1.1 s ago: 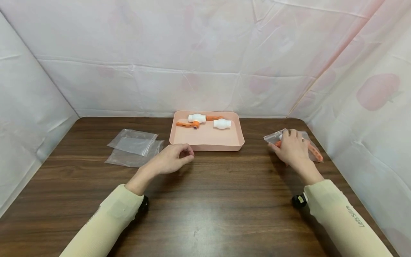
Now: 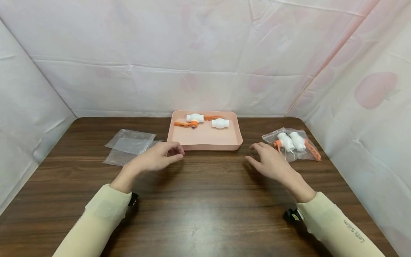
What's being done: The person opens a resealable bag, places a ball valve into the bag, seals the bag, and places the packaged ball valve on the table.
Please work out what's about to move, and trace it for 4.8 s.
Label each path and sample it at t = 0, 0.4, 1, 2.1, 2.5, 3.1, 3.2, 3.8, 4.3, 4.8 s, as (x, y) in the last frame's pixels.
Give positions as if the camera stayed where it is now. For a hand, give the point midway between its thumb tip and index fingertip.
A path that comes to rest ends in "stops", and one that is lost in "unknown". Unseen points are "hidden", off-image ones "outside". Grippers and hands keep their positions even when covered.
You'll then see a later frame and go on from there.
clear resealable bag: (130, 141) (130, 141) (131, 141) (135, 143) (136, 144) (136, 140) (137, 140) (145, 139) (156, 143) (177, 151)
left hand: (181, 157) (164, 154) (147, 146) (140, 149) (142, 147) (143, 140) (144, 140) (152, 140) (165, 143) (183, 152)
right hand: (248, 153) (246, 156) (246, 157) (246, 158) (246, 158) (245, 159) (245, 159) (243, 158) (236, 159) (226, 161)

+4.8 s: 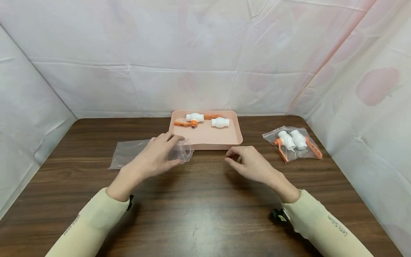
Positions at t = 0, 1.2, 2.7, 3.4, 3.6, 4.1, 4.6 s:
clear resealable bag: (176, 151) (200, 166) (202, 160) (202, 159) stops
left hand: (182, 152) (206, 167) (201, 160) stops
right hand: (225, 160) (212, 162) (218, 160) (213, 162) (212, 163) (212, 160) (212, 159)

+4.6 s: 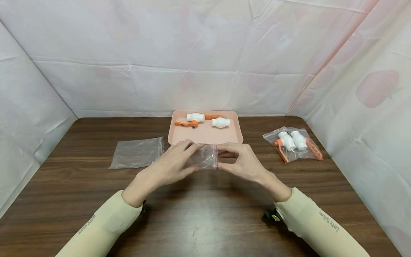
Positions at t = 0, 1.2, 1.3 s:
right hand: (212, 158) (217, 131) (216, 128)

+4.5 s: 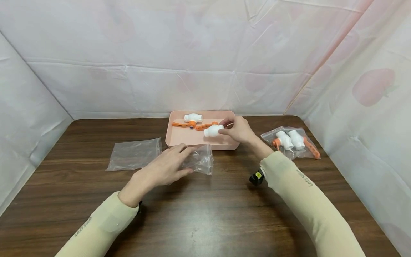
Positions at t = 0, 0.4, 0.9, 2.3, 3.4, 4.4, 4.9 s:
clear resealable bag: (196, 160) (191, 156) (184, 150) (186, 155) (190, 156) (194, 155) (193, 163)
white ball valve with orange handle: (213, 129) (216, 127) (219, 132) (209, 145) (201, 153) (197, 151) (202, 155)
left hand: (195, 161) (188, 157) (180, 150) (186, 155) (197, 156) (199, 153) (196, 148)
right hand: (219, 128) (223, 127) (228, 132) (219, 143) (211, 155) (204, 154) (210, 150)

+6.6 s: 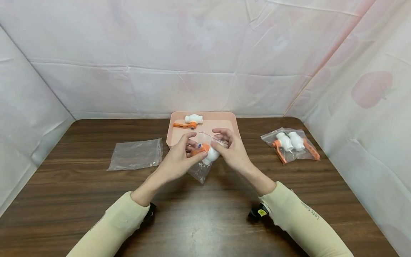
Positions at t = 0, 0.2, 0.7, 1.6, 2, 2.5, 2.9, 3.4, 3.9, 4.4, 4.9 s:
left hand: (201, 144) (204, 150) (205, 148) (200, 139) (194, 134) (193, 135) (194, 136) (200, 138) (200, 140) (204, 141) (204, 143)
right hand: (210, 138) (210, 136) (212, 136) (211, 137) (215, 138) (220, 137) (221, 138) (220, 138) (214, 139) (214, 141) (211, 143)

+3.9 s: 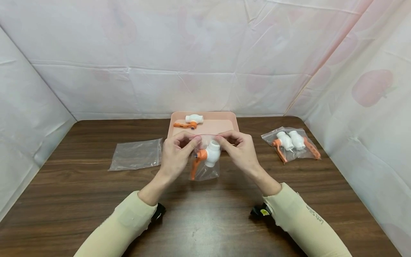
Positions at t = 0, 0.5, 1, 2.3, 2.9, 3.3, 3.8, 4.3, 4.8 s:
left hand: (200, 140) (204, 140) (204, 143) (203, 146) (199, 149) (201, 149) (203, 148) (199, 142) (196, 139)
right hand: (214, 139) (214, 140) (211, 143) (214, 147) (216, 149) (215, 148) (213, 146) (216, 143) (211, 150)

